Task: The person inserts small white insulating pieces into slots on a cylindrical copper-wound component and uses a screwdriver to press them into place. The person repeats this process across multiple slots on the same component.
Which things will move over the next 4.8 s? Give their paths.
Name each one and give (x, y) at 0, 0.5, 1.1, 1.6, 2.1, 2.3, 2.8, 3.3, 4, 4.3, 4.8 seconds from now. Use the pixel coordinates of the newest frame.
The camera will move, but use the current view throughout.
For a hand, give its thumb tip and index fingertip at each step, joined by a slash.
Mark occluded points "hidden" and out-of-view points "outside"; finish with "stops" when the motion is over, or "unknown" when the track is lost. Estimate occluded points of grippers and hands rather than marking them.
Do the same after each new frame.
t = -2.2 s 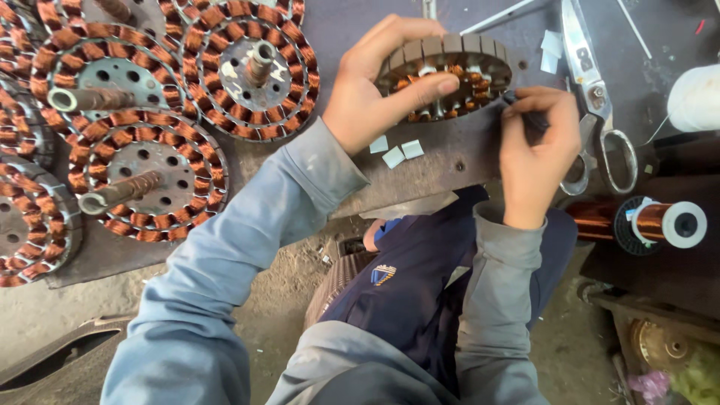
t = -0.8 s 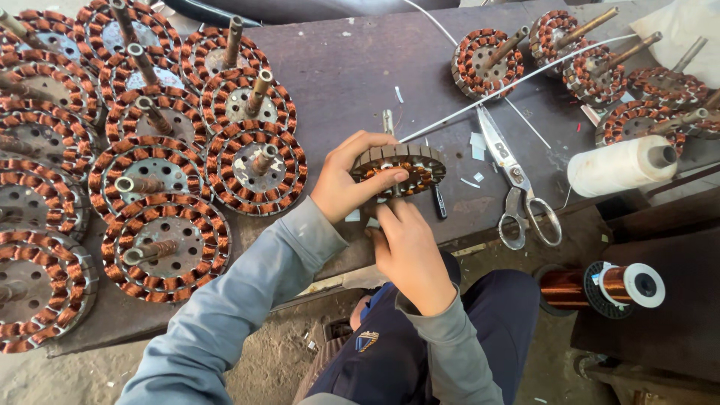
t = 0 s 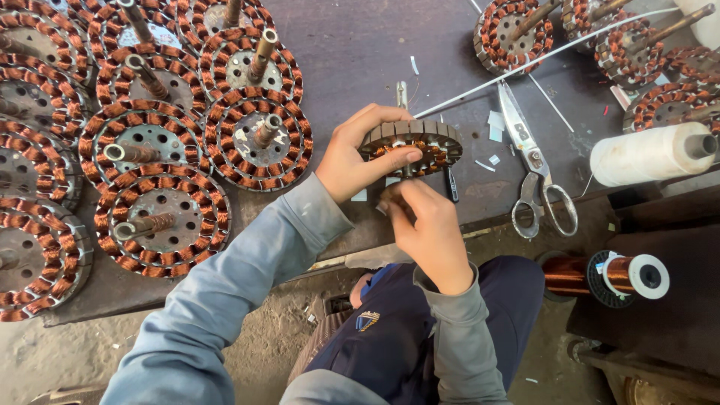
copper-wound stator with shaft: (411, 147) (407, 147) (411, 162) (414, 170) (411, 168) (412, 163) (402, 153) (397, 150) (398, 151) (402, 150) (404, 150)
small white insulating piece: (382, 208) (429, 175) (428, 176) (433, 187) (429, 179) (427, 173) (413, 159) (420, 157) (430, 155) (421, 157) (428, 161)
left hand: (414, 158)/(408, 122) (410, 156)/(412, 129) (412, 180)/(418, 150) (415, 190)/(423, 157) (416, 188)/(423, 155) (415, 180)/(417, 152) (406, 170)/(407, 137) (401, 166)/(401, 134) (407, 167)/(404, 137) stops
right hand: (384, 201)/(389, 196) (434, 183)/(437, 176) (435, 179)/(439, 178) (438, 185)/(449, 189) (441, 182)/(434, 179) (441, 184)/(435, 176) (421, 162)/(420, 169) (414, 156)/(410, 156) (436, 156)/(441, 152) (432, 155)/(436, 156) (435, 163)/(440, 162)

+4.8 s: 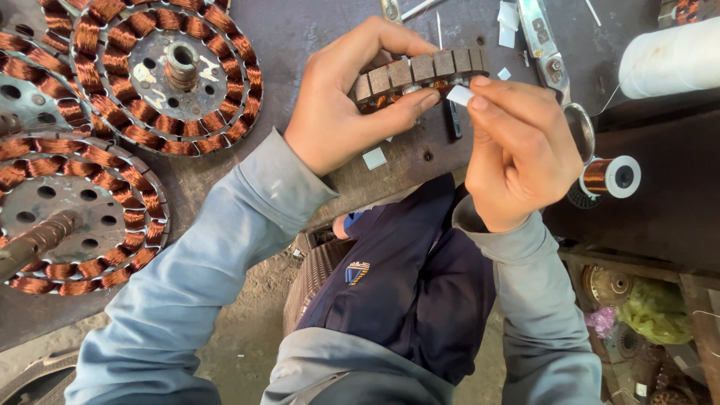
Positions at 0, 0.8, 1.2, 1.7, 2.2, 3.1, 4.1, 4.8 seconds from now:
copper-wound stator with shaft: (420, 77) (416, 80) (414, 74) (417, 80) (416, 84) (416, 89) (419, 94) (417, 96)
small white insulating piece: (460, 96) (451, 94) (463, 98) (461, 93) (453, 99) (469, 104) (454, 111) (452, 111)
left hand: (426, 102)/(418, 64) (424, 104)/(416, 64) (419, 97)/(410, 57) (424, 104)/(416, 64) (426, 108)/(418, 68) (424, 114)/(421, 73) (423, 116)/(422, 80) (419, 120)/(422, 83)
right hand: (467, 97)/(482, 99) (461, 96)/(471, 98) (475, 104)/(489, 102) (477, 91)/(479, 94) (469, 101)/(474, 97) (483, 102)/(489, 107) (464, 120)/(476, 118) (460, 112)/(470, 111)

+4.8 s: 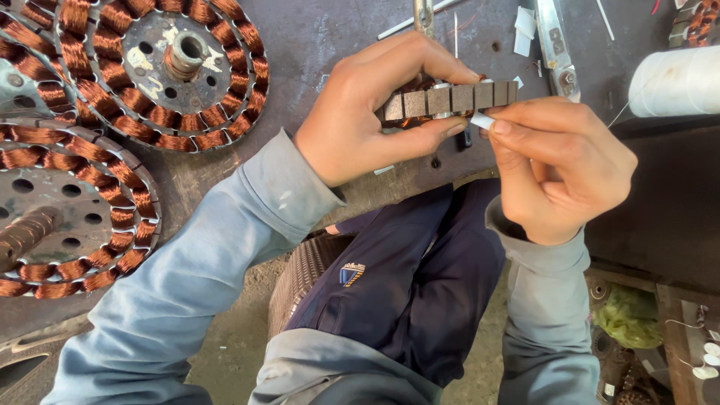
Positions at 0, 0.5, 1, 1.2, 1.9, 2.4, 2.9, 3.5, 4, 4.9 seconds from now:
copper-wound stator with shaft: (447, 101) (448, 89) (442, 94) (443, 95) (440, 89) (442, 91) (454, 114) (447, 145) (451, 145) (464, 142)
small white insulating piece: (481, 120) (475, 104) (472, 110) (471, 109) (464, 103) (458, 106) (459, 131) hidden hidden hidden
left hand: (445, 127)/(454, 87) (454, 116)/(455, 72) (446, 119)/(448, 78) (448, 122)/(448, 81) (446, 141)/(446, 71) (457, 131)/(450, 69) (467, 150)/(449, 96) (445, 195)/(452, 133) (440, 189)/(459, 127) (458, 177)/(479, 129)
right hand: (489, 122)/(504, 123) (486, 114)/(484, 115) (491, 115)/(482, 121) (486, 120)/(480, 121) (482, 128)/(466, 114) (486, 121)/(486, 118) (451, 181)/(511, 84) (447, 203)/(496, 138) (440, 205)/(489, 116) (425, 202)/(504, 108)

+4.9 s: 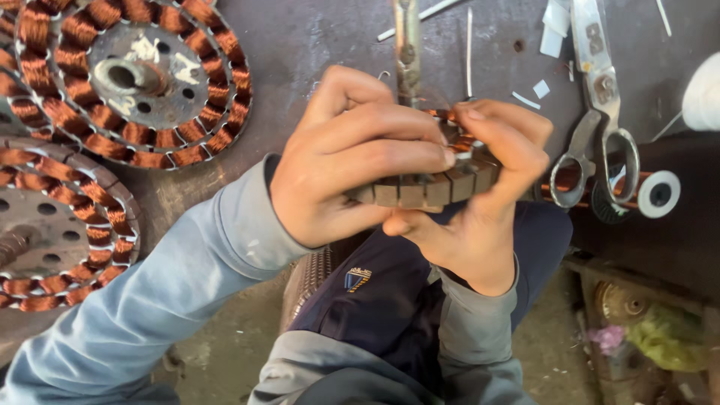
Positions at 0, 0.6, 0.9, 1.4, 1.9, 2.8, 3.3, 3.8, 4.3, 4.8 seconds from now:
copper-wound stator with shaft: (430, 166) (450, 149) (475, 109) (474, 108) (461, 101) (460, 110) (439, 109) (431, 100) (433, 97) (438, 101)
black-handled screwdriver: (469, 90) (469, 90) hidden hidden hidden (517, 133) (615, 337) (488, 274) (438, 274) (579, 208)
left hand: (422, 206)/(440, 156) (448, 183)/(449, 94) (441, 140)/(449, 68) (436, 135)/(451, 69) (435, 143)/(450, 64) (449, 162)/(428, 90) (437, 148)/(416, 96) (436, 150)/(400, 92) (430, 151)/(402, 85) (434, 151)/(406, 89)
right hand: (385, 231)/(484, 127) (427, 188)/(511, 102) (518, 130)/(558, 77) (522, 133)/(568, 91) (494, 128)/(502, 114) (511, 130)/(532, 128) outside/(706, 339) (511, 314)/(568, 274) (418, 282)/(496, 258) (581, 206)/(606, 185)

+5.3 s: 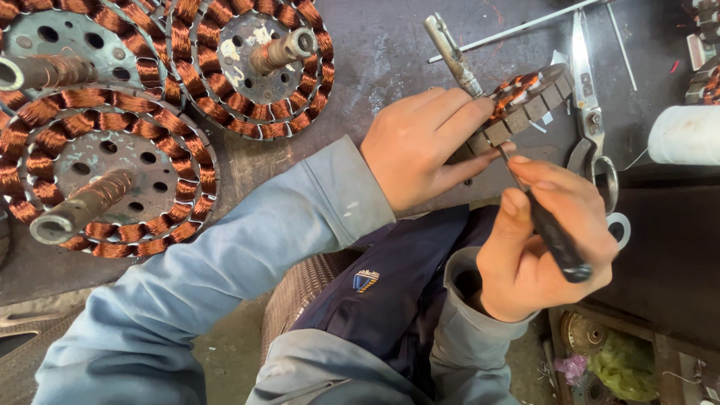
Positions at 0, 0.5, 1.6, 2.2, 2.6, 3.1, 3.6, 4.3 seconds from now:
copper-wound stator with shaft: (509, 115) (499, 97) (523, 136) (523, 128) (518, 131) (532, 161) (535, 144) (494, 84)
black-handled screwdriver: (540, 214) (605, 165) (523, 220) (440, 205) (499, 223) (691, 262) (652, 222) (555, 156)
left hand: (490, 158)/(488, 105) (485, 137)/(481, 85) (488, 180)/(506, 119) (483, 166)/(502, 110) (490, 171)/(506, 114) (493, 182)/(523, 143) (507, 180)/(516, 130) (488, 79)/(473, 39)
right hand: (516, 188)/(559, 191) (623, 169)/(621, 157) (506, 191)/(565, 195) (418, 178)/(458, 169) (481, 188)/(521, 180) outside/(696, 240) (689, 233)/(679, 216) (541, 144)/(546, 138)

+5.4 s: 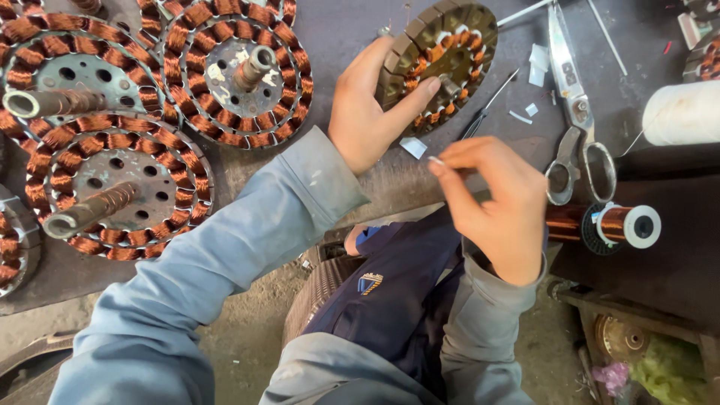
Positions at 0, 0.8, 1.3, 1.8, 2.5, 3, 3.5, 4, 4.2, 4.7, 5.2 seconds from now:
copper-wound stator with shaft: (439, 70) (478, 108) (467, 104) (463, 108) (463, 122) (462, 123) (455, 119) (451, 118) (449, 116) (457, 115) (464, 139)
small white insulating piece: (435, 161) (529, 120) (496, 112) (486, 129) (487, 136) (486, 135) (482, 130) (467, 125) hidden hidden hidden
left hand: (435, 83)/(410, 57) (462, 124)/(465, 85) (455, 125)/(460, 84) (438, 131)/(454, 97) (453, 148)/(461, 107) (465, 145)/(462, 109) (461, 140)/(456, 105) (451, 147)/(452, 100) (456, 161)/(448, 97) (462, 152)/(451, 97) (471, 175)/(464, 126)
right hand: (440, 160)/(450, 157) (532, 119)/(549, 118) (501, 108)/(516, 110) (489, 127)/(507, 135) (488, 133)/(497, 136) (503, 140)/(494, 147) (497, 138)/(495, 144) (483, 133)/(468, 120) (480, 150)/(463, 131) (480, 136)/(465, 131) (464, 175)/(499, 108)

